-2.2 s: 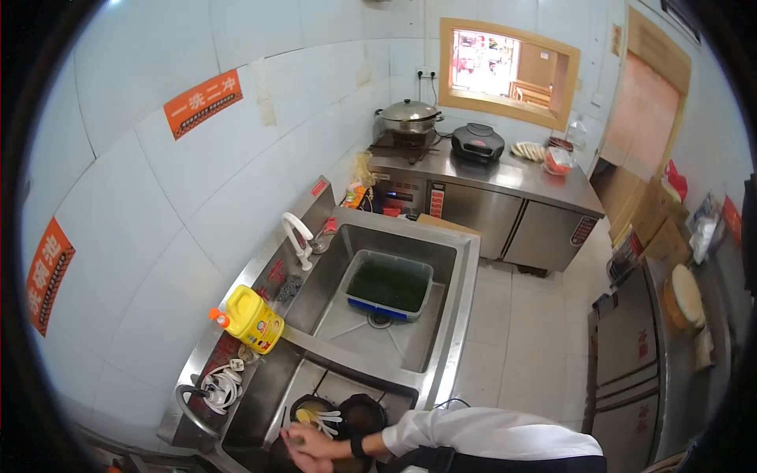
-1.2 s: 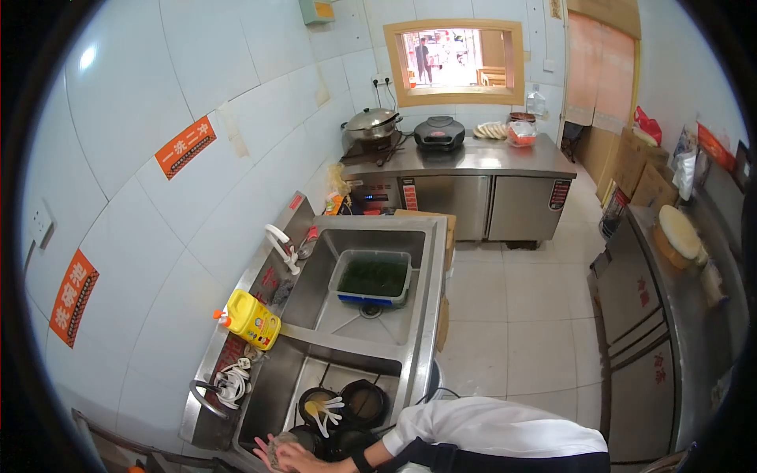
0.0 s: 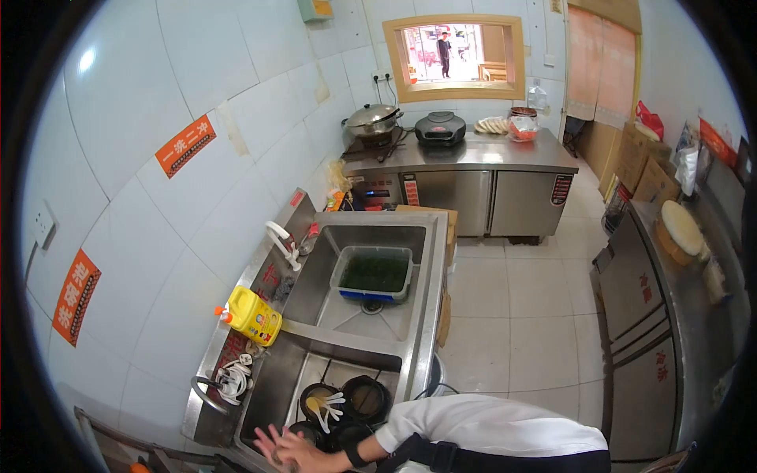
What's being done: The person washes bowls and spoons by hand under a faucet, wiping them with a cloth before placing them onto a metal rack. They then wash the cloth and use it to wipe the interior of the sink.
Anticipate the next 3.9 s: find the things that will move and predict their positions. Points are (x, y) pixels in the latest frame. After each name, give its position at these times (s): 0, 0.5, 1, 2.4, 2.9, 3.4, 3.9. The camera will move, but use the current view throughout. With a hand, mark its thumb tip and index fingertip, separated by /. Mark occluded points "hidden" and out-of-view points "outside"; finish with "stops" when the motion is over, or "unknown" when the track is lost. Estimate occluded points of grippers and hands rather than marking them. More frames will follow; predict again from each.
gray dishcloth: (285, 459) (284, 438) (288, 446) (299, 448) (299, 441) (299, 434) (305, 439)
left hand: (269, 438)/(277, 422) (286, 436)/(289, 423) (291, 439)/(288, 426) (293, 445)/(291, 437) (285, 436)/(288, 431) (284, 430)/(291, 424) (292, 437)/(296, 425)
right hand: (278, 454)/(278, 446) (277, 436)/(278, 429) (277, 440)/(279, 433) (281, 434)/(279, 427) (279, 438)/(282, 435) (279, 438)/(278, 432) (284, 426)/(283, 420)

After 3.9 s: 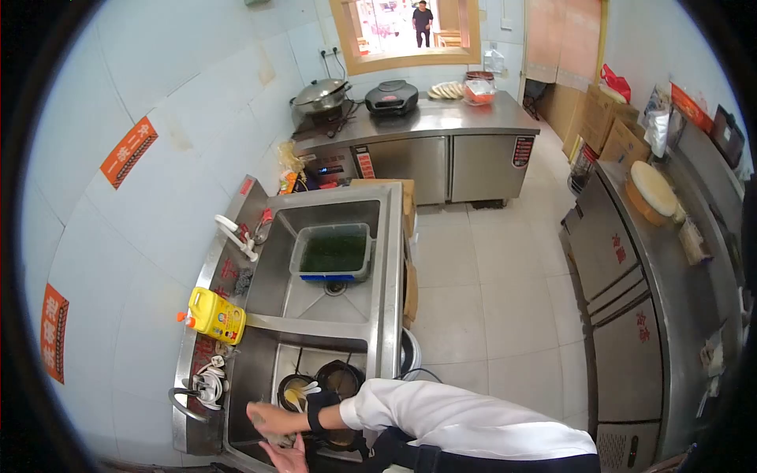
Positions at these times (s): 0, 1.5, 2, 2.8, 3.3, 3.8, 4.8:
gray dishcloth: (280, 439) (284, 444) (275, 454) (270, 454) (257, 456) (294, 455) (281, 429)
left hand: (266, 440)/(269, 426) (270, 444)/(272, 431) (259, 447)/(259, 437) (251, 449)/(251, 437) (245, 451)/(248, 434) (260, 441)/(267, 431) (267, 434)/(275, 428)
right hand: (258, 429)/(257, 422) (252, 433)/(255, 427) (253, 445)/(251, 442) (247, 445)/(249, 443) (253, 465)/(247, 460) (251, 459)/(258, 452) (239, 407)/(262, 415)

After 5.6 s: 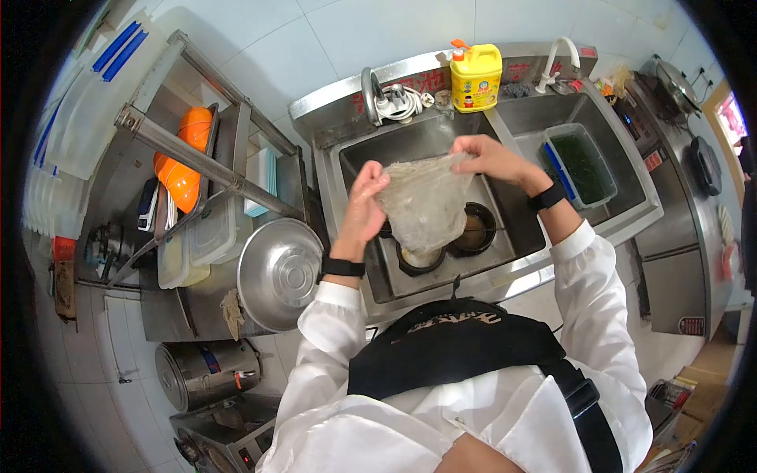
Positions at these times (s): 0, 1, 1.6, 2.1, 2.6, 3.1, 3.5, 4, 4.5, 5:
gray dishcloth: (425, 203) (394, 163) (384, 147) (384, 140) (375, 143) (369, 144) (369, 144) (370, 156) (387, 154) (373, 147)
left hand: (390, 183)/(393, 165) (376, 159)/(382, 144) (388, 152)/(379, 142) (358, 129)/(366, 130) (380, 149)/(384, 143) (356, 145)/(363, 140) (361, 134)/(374, 129) (386, 149)/(388, 141) (397, 151)/(392, 139) (378, 150)/(387, 146)
right hand: (455, 178)/(456, 169) (386, 149)/(392, 140) (384, 109)/(393, 101) (387, 118)/(383, 122) (384, 131)/(387, 129) (366, 150)/(372, 144) (366, 153)/(372, 148) (365, 157)/(370, 151) (376, 137)/(381, 140) (370, 147)/(375, 144)

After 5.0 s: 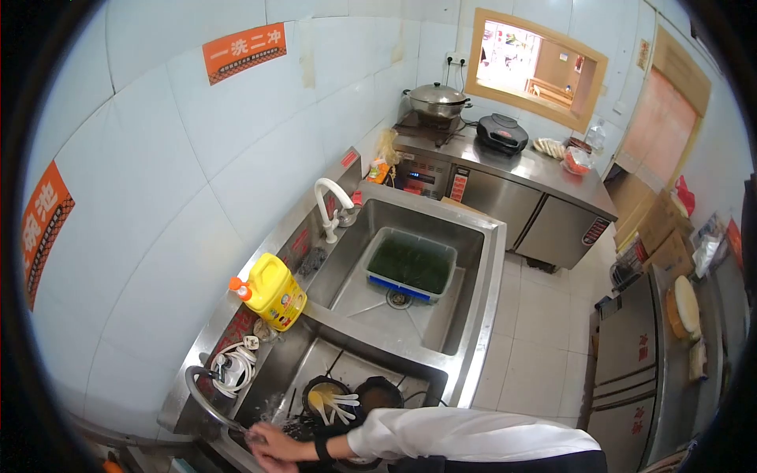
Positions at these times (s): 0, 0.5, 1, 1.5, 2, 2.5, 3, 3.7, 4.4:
gray dishcloth: (255, 440) (257, 446) (259, 452) (261, 458) (259, 461) (257, 464) (267, 460) (263, 445) (271, 444)
left hand: (262, 442)/(264, 429) (278, 443)/(271, 432) (277, 445)/(271, 436) (270, 455)/(263, 446) (263, 457)/(258, 449) (226, 472)/(220, 464) (262, 460)/(242, 451) (278, 451)/(263, 442) (291, 450)/(276, 440)
right hand: (254, 442)/(254, 435) (254, 451)/(255, 442) (263, 444)/(267, 442) (248, 452)/(249, 444) (254, 456)/(254, 445) (276, 456)/(277, 452) (268, 454)/(260, 445) (252, 444)/(250, 437) (255, 437)/(253, 433)

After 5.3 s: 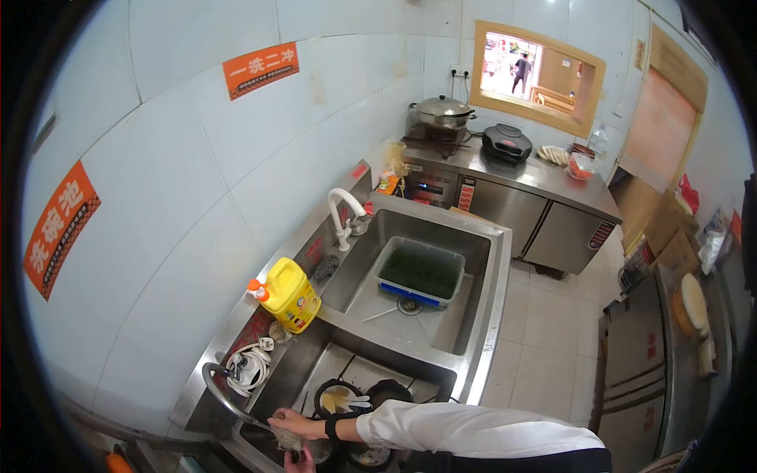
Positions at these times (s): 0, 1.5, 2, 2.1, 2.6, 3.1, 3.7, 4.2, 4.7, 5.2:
gray dishcloth: (287, 436) (273, 426) (277, 442) (282, 445) (272, 423) (280, 423) (290, 447) (262, 438) (288, 440) (270, 447)
left hand: (297, 450)/(288, 442) (288, 431)/(270, 429) (266, 437)/(274, 427) (271, 432)/(282, 426) (290, 419)/(287, 419) (288, 427)/(276, 432) (261, 436)/(266, 435) (273, 437)/(260, 426) (274, 432)/(266, 428) (235, 450)/(237, 446)
right hand: (268, 421)/(270, 419) (264, 420)/(262, 420) (251, 427)/(245, 428) (250, 432)/(248, 436) (264, 426)/(266, 423) (266, 412)/(271, 405) (276, 442)/(269, 428) (260, 429)/(253, 431) (257, 433)/(252, 430) (275, 425)/(272, 422)

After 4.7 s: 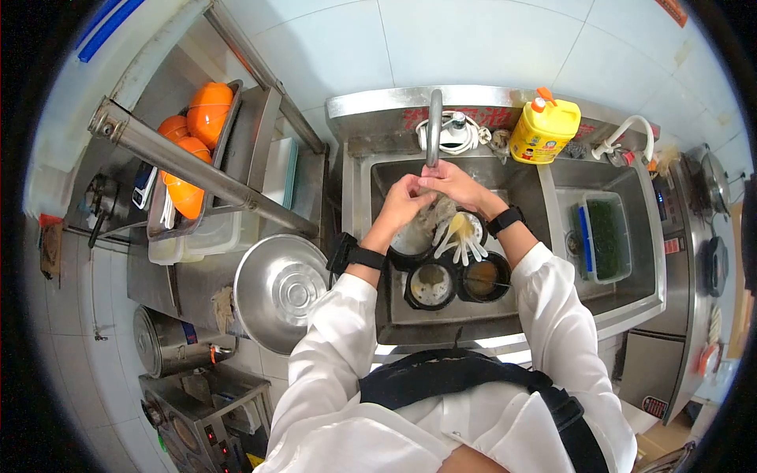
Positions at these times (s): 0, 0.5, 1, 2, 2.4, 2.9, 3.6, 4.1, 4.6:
gray dishcloth: (434, 213) (411, 201) (435, 197) (422, 214) (439, 206) (425, 242) (434, 256) (436, 259) (458, 238)
left hand: (431, 195)/(426, 186) (387, 170)/(391, 170) (421, 214)/(413, 183) (415, 197)/(426, 200) (437, 191)/(446, 194) (425, 227)/(440, 237) (434, 238)/(451, 248) (435, 244)/(452, 251) (457, 243)/(473, 242)
right hand: (422, 180)/(418, 174) (433, 191)/(431, 186) (437, 172)/(428, 176) (427, 204)/(427, 199) (450, 146)/(443, 125) (479, 242)/(470, 228) (481, 428)/(479, 428) (494, 413)/(489, 414) (540, 375)/(537, 373)

